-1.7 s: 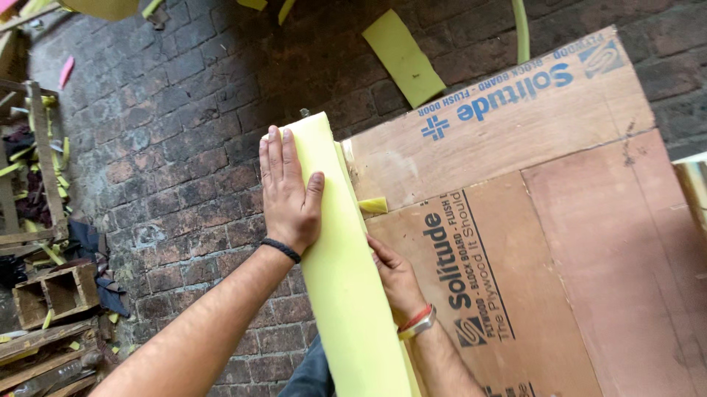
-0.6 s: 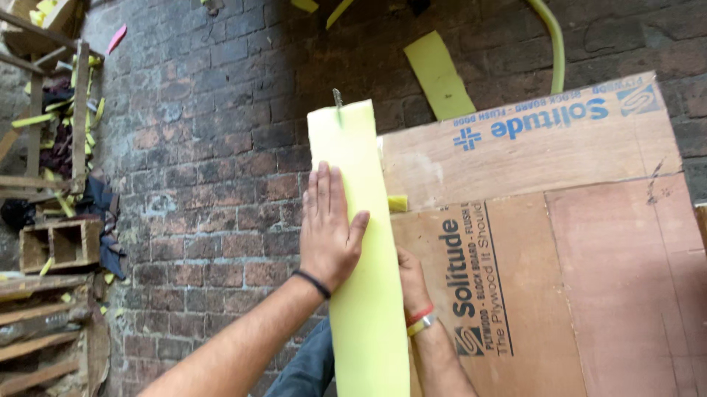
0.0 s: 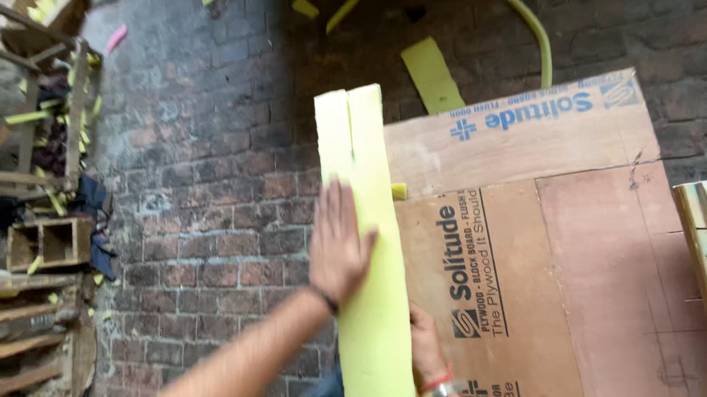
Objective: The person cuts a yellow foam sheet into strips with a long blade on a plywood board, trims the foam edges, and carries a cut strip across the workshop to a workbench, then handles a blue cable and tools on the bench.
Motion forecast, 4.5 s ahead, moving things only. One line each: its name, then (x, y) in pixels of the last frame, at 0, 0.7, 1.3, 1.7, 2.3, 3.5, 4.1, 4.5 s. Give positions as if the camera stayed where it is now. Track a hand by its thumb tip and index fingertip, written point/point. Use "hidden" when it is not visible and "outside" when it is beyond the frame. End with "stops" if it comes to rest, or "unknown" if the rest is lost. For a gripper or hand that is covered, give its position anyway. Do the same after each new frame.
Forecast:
long metal blade: (353, 157) (382, 205) (367, 236) (365, 270) (376, 338) hidden outside outside
left hand: (377, 224)/(341, 180) (394, 310)/(360, 263) (392, 353)/(356, 306) outside outside outside outside outside
right hand: (389, 298)/(381, 288) (415, 351)/(407, 337) (404, 387)/(394, 371) outside outside outside outside outside

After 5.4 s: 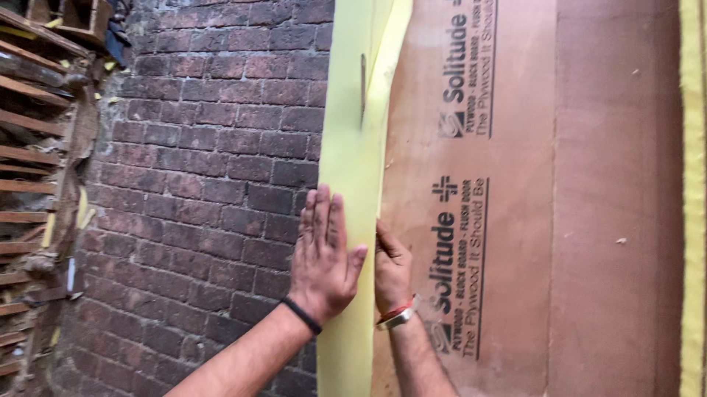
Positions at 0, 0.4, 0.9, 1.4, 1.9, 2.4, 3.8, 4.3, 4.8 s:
long metal blade: (362, 94) (365, 135) (371, 201) (369, 219) (420, 345) (412, 343) outside outside outside
left hand: (364, 246)/(331, 197) (366, 287)/(337, 236) (357, 326)/(327, 281) (356, 341)/(322, 298) (357, 359)/(326, 318) (364, 358)/(333, 316) (355, 362)/(352, 317) stops
right hand: (373, 260)/(371, 240) (375, 288)/(372, 264) (376, 339)/(374, 317) (380, 374)/(371, 350) outside outside outside outside outside

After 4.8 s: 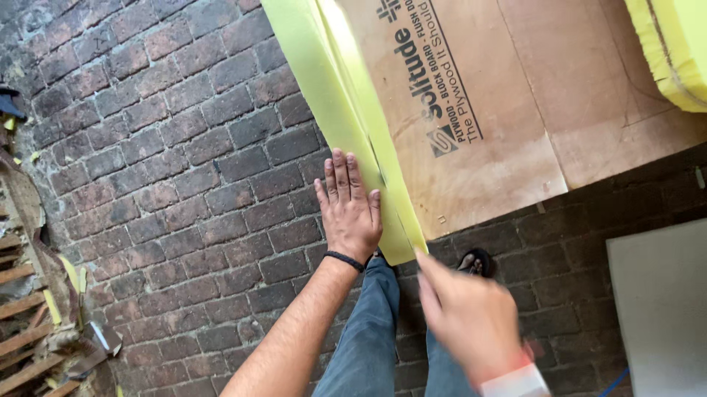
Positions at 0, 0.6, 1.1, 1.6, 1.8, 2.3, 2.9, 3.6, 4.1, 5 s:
long metal blade: (389, 196) (394, 208) (400, 221) (417, 272) (409, 265) (415, 264) (423, 278) (412, 265) (407, 256) (465, 275)
long yellow foam strip: (356, 72) (356, 72) (356, 72) (356, 72) (356, 72) (356, 72) (367, 102) (364, 104) (366, 103) (392, 113)
left hand: (375, 191)/(348, 155) (388, 222)/(362, 187) (398, 245)/(371, 209) (393, 243)/(367, 207) (394, 242)/(367, 205) (415, 240)/(424, 211) (411, 234)/(404, 220) (413, 216)/(404, 207) (422, 218)/(415, 206) (446, 230)/(441, 227)
right hand: (420, 276)/(414, 247) (407, 249)/(405, 232) (419, 284)/(415, 259) (436, 321)/(432, 293) (425, 303)/(421, 278) (426, 300)/(423, 276) (441, 334)/(438, 305) (427, 293)/(426, 275) (418, 266)/(423, 262) (449, 284)/(452, 280)

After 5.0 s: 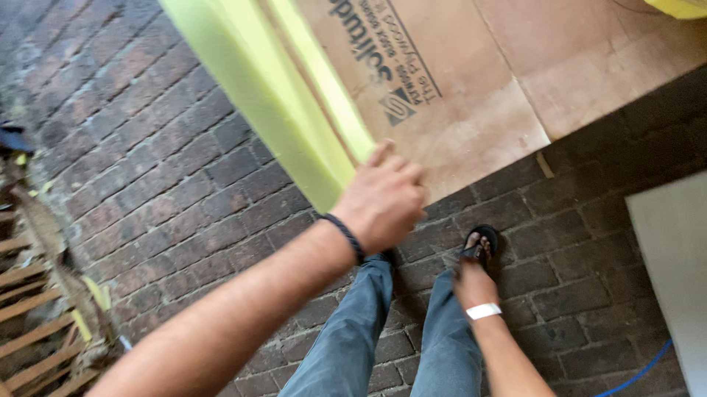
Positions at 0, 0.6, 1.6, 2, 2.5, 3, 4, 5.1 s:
long metal blade: (470, 258) (601, 166) outside outside outside outside outside outside
long yellow foam strip: (327, 83) (348, 127) outside outside hidden outside outside outside
left hand: (415, 210)/(410, 207) (479, 224)/(466, 211) (114, 305)/(133, 269) (7, 215)/(87, 215) outside outside outside outside
right hand: (452, 270)/(455, 265) (529, 258)/(533, 244) (253, 118)/(255, 107) (71, 258)/(82, 241) (165, 6)/(204, 57) outside outside outside

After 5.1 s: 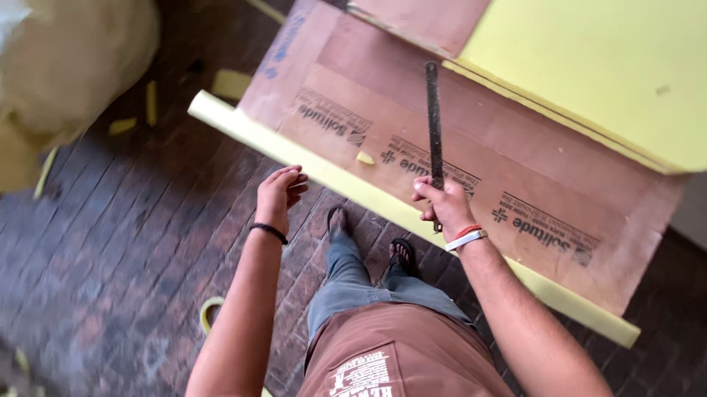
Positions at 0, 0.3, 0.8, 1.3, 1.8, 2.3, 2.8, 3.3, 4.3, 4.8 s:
long metal blade: (435, 138) (463, 139) (486, 181) (496, 207) (517, 190) (587, 250) (573, 276) (545, 384) outside outside
small yellow foam wedge: (366, 159) (366, 159) (371, 178) (372, 179) (383, 168) (381, 218) (363, 250) (317, 274) hidden hidden
left hand: (291, 176)/(297, 170) (351, 162)/(349, 156) (378, 188)/(378, 180) (375, 185)/(368, 185) (376, 171)/(379, 173) (358, 223)/(358, 216) (340, 250)/(344, 244) (309, 261)/(313, 257) (489, 390)/(490, 378) (556, 346)/(546, 313)
right hand: (418, 186)/(417, 185) (429, 178)/(429, 176) (442, 211)/(442, 211) (455, 230)/(450, 233) (473, 217)/(470, 218) (541, 258)/(533, 259) (531, 284)/(523, 285) (492, 373)/(490, 385) outside outside

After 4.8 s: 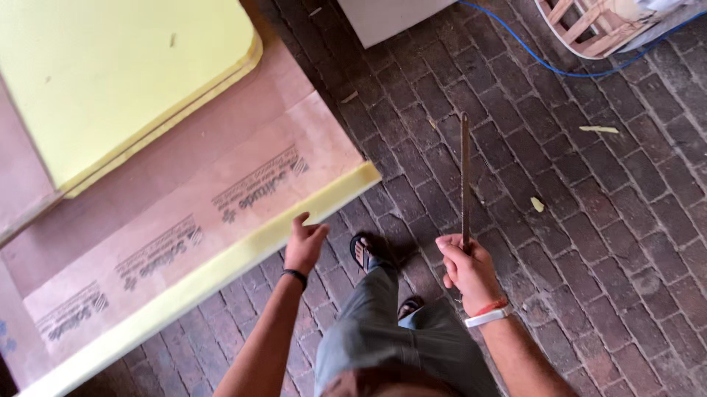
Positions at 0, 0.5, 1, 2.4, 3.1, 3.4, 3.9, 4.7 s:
long metal blade: (465, 190) (396, 137) (359, 154) (371, 176) (383, 180) (365, 159) (364, 158) (366, 143)
left hand: (326, 227)/(306, 214) (339, 161)/(315, 162) (332, 165)/(317, 168) (330, 166)/(321, 173) stops
right hand: (441, 242)/(441, 244) (399, 175)/(396, 176) (361, 175)/(359, 181) (377, 176)/(371, 174) (395, 184)/(390, 181) (378, 180)/(380, 180) (364, 184)/(361, 184) (358, 178)/(359, 182)

